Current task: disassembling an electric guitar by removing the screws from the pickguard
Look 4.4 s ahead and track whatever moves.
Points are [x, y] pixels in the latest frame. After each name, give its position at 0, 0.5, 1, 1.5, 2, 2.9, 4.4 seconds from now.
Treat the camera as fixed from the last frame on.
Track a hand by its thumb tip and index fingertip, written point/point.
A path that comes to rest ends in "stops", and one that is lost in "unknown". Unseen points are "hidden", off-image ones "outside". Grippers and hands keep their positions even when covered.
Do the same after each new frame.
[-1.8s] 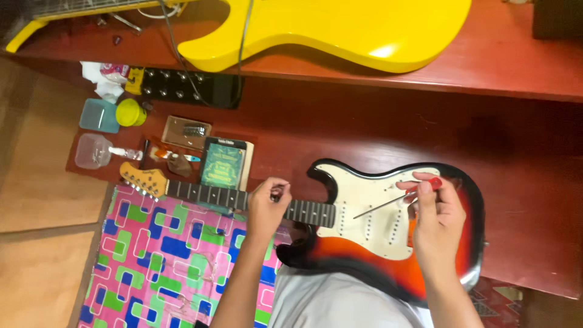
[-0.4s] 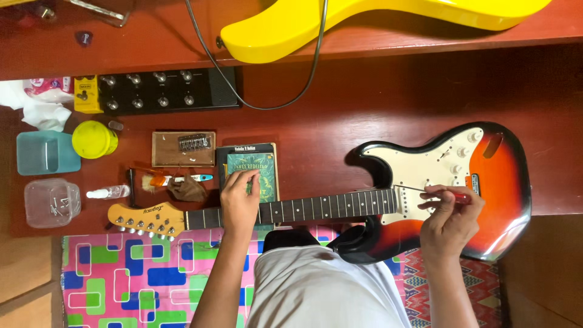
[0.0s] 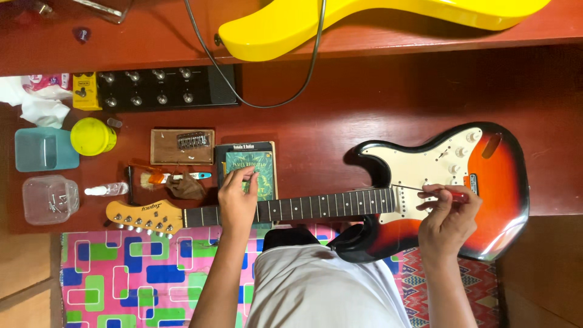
red-handled screwdriver: [433, 192] [436, 184] [435, 179] [428, 180] [431, 185] [441, 179] [449, 181]
left hand: [254, 175]/[254, 170] [261, 181]/[259, 171] [212, 205]/[211, 191] [404, 182]/[413, 165] [451, 189]/[453, 178] [471, 178]/[472, 166] [479, 184]/[462, 176]
right hand: [448, 192]/[450, 190] [445, 187]/[463, 176] [446, 178]/[464, 167] [434, 185]/[452, 167] [422, 187]/[421, 173] [423, 185]/[422, 173] [434, 183]/[432, 171]

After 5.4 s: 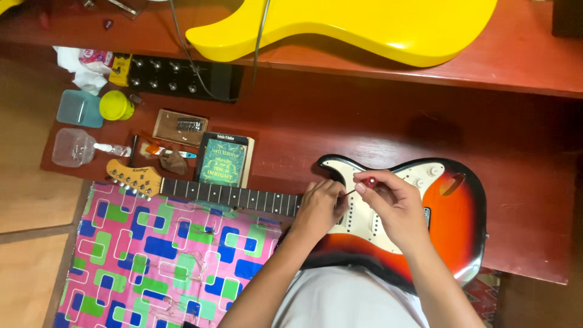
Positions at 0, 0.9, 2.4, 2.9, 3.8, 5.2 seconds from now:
red-handled screwdriver: [359, 188] [297, 195] [404, 267] [398, 246] stops
left hand: [343, 203]/[343, 198] [217, 167]/[220, 169] [371, 240]/[372, 243] [370, 245]/[372, 243] [383, 248]/[399, 234] [406, 251]/[406, 243]
right hand: [359, 189]/[359, 175] [304, 188]/[308, 179] [410, 270]/[408, 266] [399, 253]/[409, 234] [387, 248]/[394, 232] [392, 250]/[399, 235]

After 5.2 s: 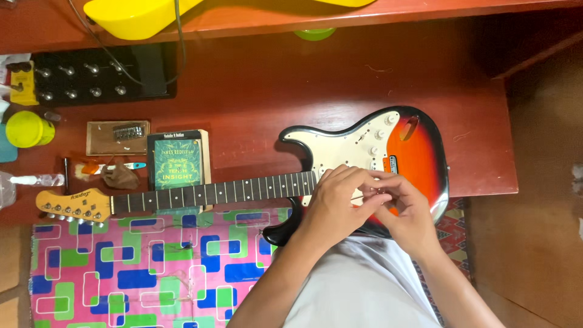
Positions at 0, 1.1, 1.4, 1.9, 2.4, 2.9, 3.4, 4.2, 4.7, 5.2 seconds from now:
red-handled screwdriver: [370, 194] [375, 189] [372, 186] [374, 192] [374, 184] [373, 186] [379, 188] [410, 161] [337, 166] [339, 172]
small silver pickguard screw: hidden hidden hidden hidden hidden hidden hidden [307, 184] [162, 167] [164, 165]
left hand: [383, 194]/[381, 186] [384, 195]/[384, 185] [369, 193]/[369, 181] [345, 201]/[347, 200] [348, 201]/[347, 202] [346, 201]/[345, 203] [349, 200]/[346, 200] [304, 187]/[301, 185] [161, 168]/[162, 164] [165, 166]/[169, 165]
right hand: [369, 200]/[373, 183] [378, 198]/[376, 181] [375, 193]/[374, 177] [372, 188]/[380, 172] [385, 180]/[378, 163] [376, 186]/[371, 181] [381, 188]/[376, 181] [428, 152]/[420, 152] [354, 154]/[355, 152] [359, 163]/[360, 160]

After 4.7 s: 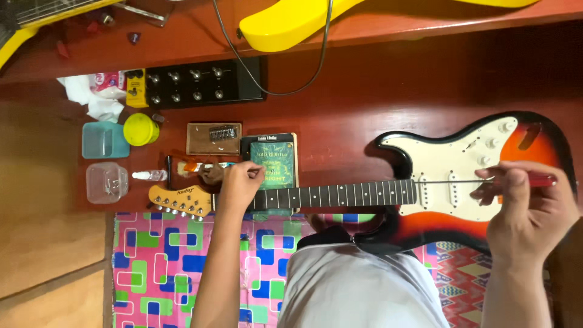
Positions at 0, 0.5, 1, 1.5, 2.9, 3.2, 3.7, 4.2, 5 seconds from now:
red-handled screwdriver: [487, 181] [487, 188] [527, 142] [526, 133] [528, 130] [530, 126] [519, 125] [516, 133] [516, 130]
left hand: [263, 169]/[262, 165] [268, 168]/[268, 166] [335, 158]/[335, 156] [456, 147]/[457, 143] [546, 131]/[562, 121] [563, 126]/[565, 116] [546, 128]/[549, 115] [553, 140]/[556, 118] [557, 130]/[562, 116]
right hand: [520, 171]/[509, 167] [529, 182]/[514, 175] [559, 132]/[545, 135] [543, 123]/[533, 129] [518, 139]/[515, 123] [515, 131]/[519, 110] [506, 139]/[508, 119] [502, 143]/[502, 128] [499, 141]/[505, 123]

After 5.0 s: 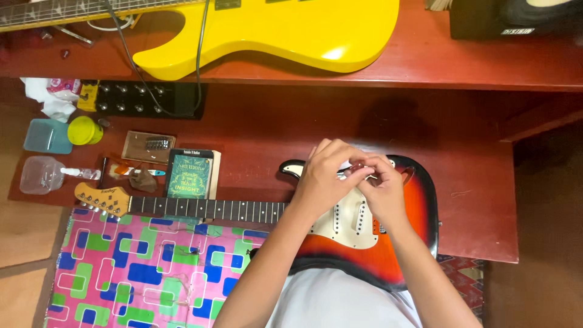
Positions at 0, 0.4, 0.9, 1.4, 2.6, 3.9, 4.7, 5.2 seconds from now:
red-handled screwdriver: [353, 169] [350, 171] [350, 172] [357, 173] [356, 171] [357, 163] [354, 164] [337, 167]
small silver pickguard screw: hidden hidden hidden hidden hidden [335, 165] [281, 167] [252, 168]
left hand: [367, 171]/[366, 160] [365, 178]/[362, 164] [361, 177]/[357, 164] [363, 181]/[365, 167] [366, 173]/[366, 166] [340, 165]/[343, 152] [339, 180]/[338, 178] [254, 175]/[254, 172]
right hand: [354, 177]/[358, 163] [343, 177]/[348, 172] [354, 178]/[351, 167] [362, 182]/[360, 162] [356, 174]/[350, 165] [354, 169]/[357, 151] [354, 167]/[354, 153] [346, 165]/[349, 149]

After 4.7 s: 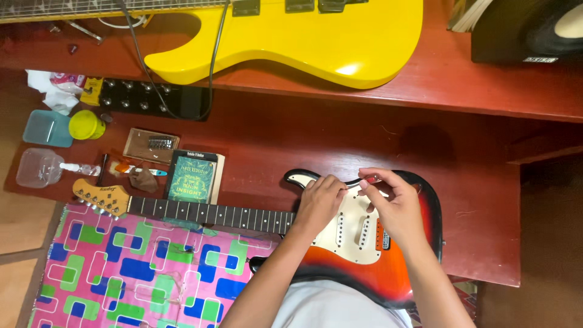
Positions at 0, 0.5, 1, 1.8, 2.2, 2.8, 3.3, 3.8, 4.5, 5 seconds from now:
red-handled screwdriver: [363, 181] [347, 184] [260, 197] [264, 209] [271, 216] [368, 277] [388, 275] [395, 279] [389, 278] [387, 277]
small silver pickguard screw: [287, 178] [257, 176] [179, 179] hidden hidden hidden hidden hidden hidden hidden
left hand: [344, 193]/[344, 191] [259, 184]/[259, 181] [179, 180]/[180, 181] [186, 197]/[182, 185] [187, 191]/[181, 182] [188, 190]/[176, 189] [356, 264]/[357, 260] [359, 265]/[361, 264] stops
right hand: [363, 184]/[364, 170] [357, 183]/[361, 167] [266, 194]/[277, 183] [268, 208]/[281, 199] [274, 214]/[288, 204] [381, 279]/[384, 273] [401, 275]/[394, 273] [397, 278]/[396, 278] [385, 278]/[386, 276] [383, 276]/[387, 273]

